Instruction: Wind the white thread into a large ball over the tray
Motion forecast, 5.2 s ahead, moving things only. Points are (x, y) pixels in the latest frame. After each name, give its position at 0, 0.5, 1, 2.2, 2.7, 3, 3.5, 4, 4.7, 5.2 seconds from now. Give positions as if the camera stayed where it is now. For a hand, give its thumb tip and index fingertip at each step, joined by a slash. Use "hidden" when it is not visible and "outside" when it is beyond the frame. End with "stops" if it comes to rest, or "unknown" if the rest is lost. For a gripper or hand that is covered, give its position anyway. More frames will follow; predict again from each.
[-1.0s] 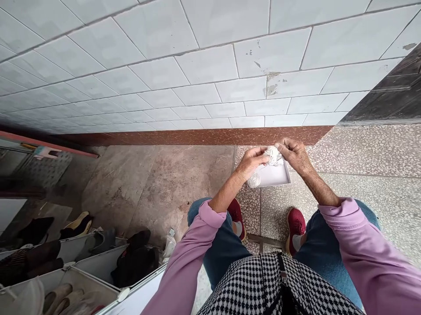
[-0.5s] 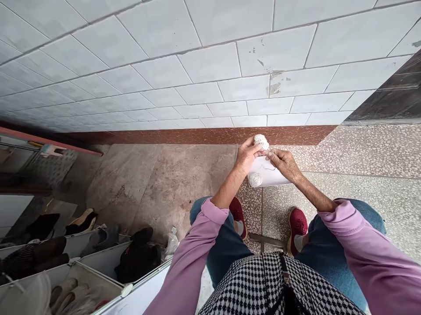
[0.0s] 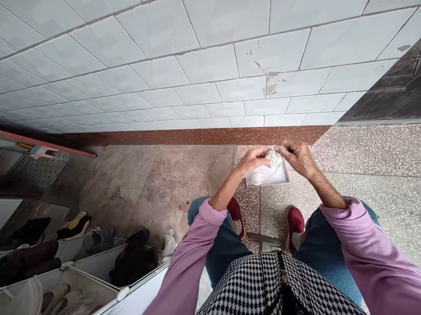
large white thread ball: (272, 157) (265, 146) (265, 146) (270, 153) (262, 146) (271, 156) (274, 156) (258, 142) (274, 160) (269, 149)
left hand: (271, 163)/(273, 154) (267, 149)/(262, 142) (269, 147)/(265, 142) (273, 155)/(269, 145) (268, 149)/(261, 144) (274, 157)/(272, 153) (274, 159)/(272, 153) (261, 142)/(255, 140) (273, 164)/(273, 156) (271, 154)/(271, 144)
right hand: (272, 147)/(285, 156) (266, 147)/(264, 148) (264, 148)/(271, 154) (267, 146)/(274, 154) (262, 154)/(268, 163) (274, 145)/(287, 155) (270, 145)/(280, 153) (261, 153)/(272, 162) (280, 140)/(295, 152) (267, 151)/(276, 159)

